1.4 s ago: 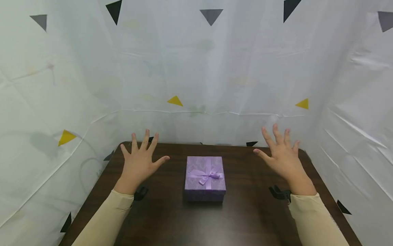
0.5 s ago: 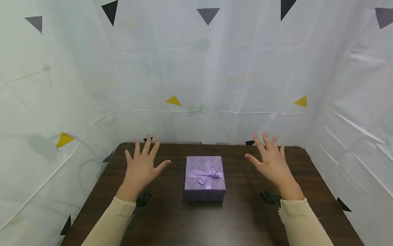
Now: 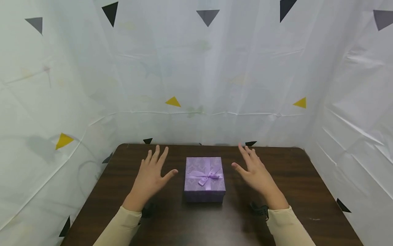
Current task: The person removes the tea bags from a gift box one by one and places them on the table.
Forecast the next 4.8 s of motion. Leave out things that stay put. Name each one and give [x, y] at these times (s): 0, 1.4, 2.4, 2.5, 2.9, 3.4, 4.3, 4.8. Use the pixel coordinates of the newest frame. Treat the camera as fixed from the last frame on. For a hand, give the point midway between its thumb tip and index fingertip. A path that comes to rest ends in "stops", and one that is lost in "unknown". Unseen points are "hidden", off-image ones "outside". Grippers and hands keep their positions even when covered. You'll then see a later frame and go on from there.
purple gift box lid with bow: [204, 176] [204, 176] [205, 174] [205, 174] [205, 174] [205, 173] [204, 167] [196, 163]
left hand: [175, 158] [191, 171] [193, 174] [193, 175] [193, 175] [193, 176] [192, 171] [185, 169]
right hand: [235, 153] [225, 166] [220, 175] [220, 175] [220, 175] [221, 175] [221, 171] [215, 169]

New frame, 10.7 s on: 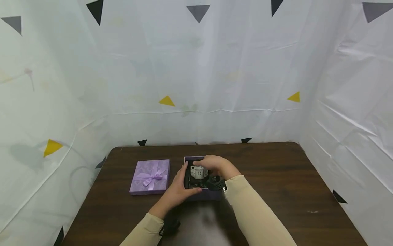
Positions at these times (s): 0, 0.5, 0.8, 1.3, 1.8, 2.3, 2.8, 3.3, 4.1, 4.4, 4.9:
white-labeled tea bag: [198, 174] [197, 175] [194, 177] [191, 177] [197, 164] [206, 154] [244, 152] [241, 161] [236, 162] [236, 162] [233, 161]

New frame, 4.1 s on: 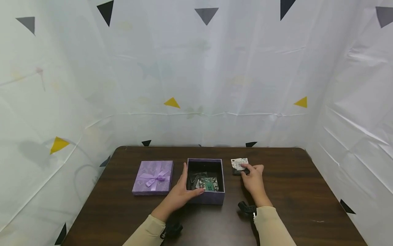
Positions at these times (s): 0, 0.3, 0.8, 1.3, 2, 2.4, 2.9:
right hand: [241, 166] [241, 167] [237, 166] [240, 164] [228, 154] [207, 158] [202, 169]

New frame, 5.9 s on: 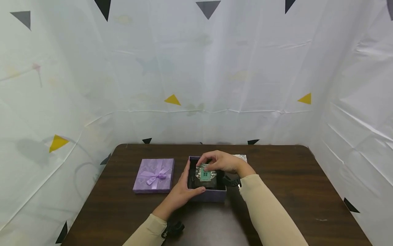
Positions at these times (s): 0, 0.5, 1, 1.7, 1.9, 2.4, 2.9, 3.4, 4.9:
green-labeled tea bag: [206, 176] [211, 164] [225, 154] [257, 152] [262, 161] stops
right hand: [203, 166] [210, 152] [229, 150] [260, 152] [266, 157] [264, 160] [260, 164] [260, 164] [264, 158]

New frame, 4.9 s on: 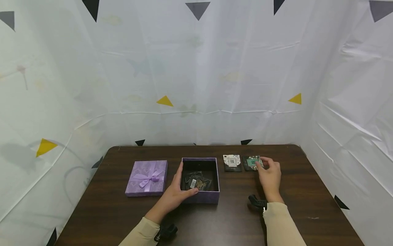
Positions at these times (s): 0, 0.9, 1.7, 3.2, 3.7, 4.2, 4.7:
right hand: [257, 158] [251, 148] [202, 157] [194, 174] [195, 177] [195, 176] [193, 172]

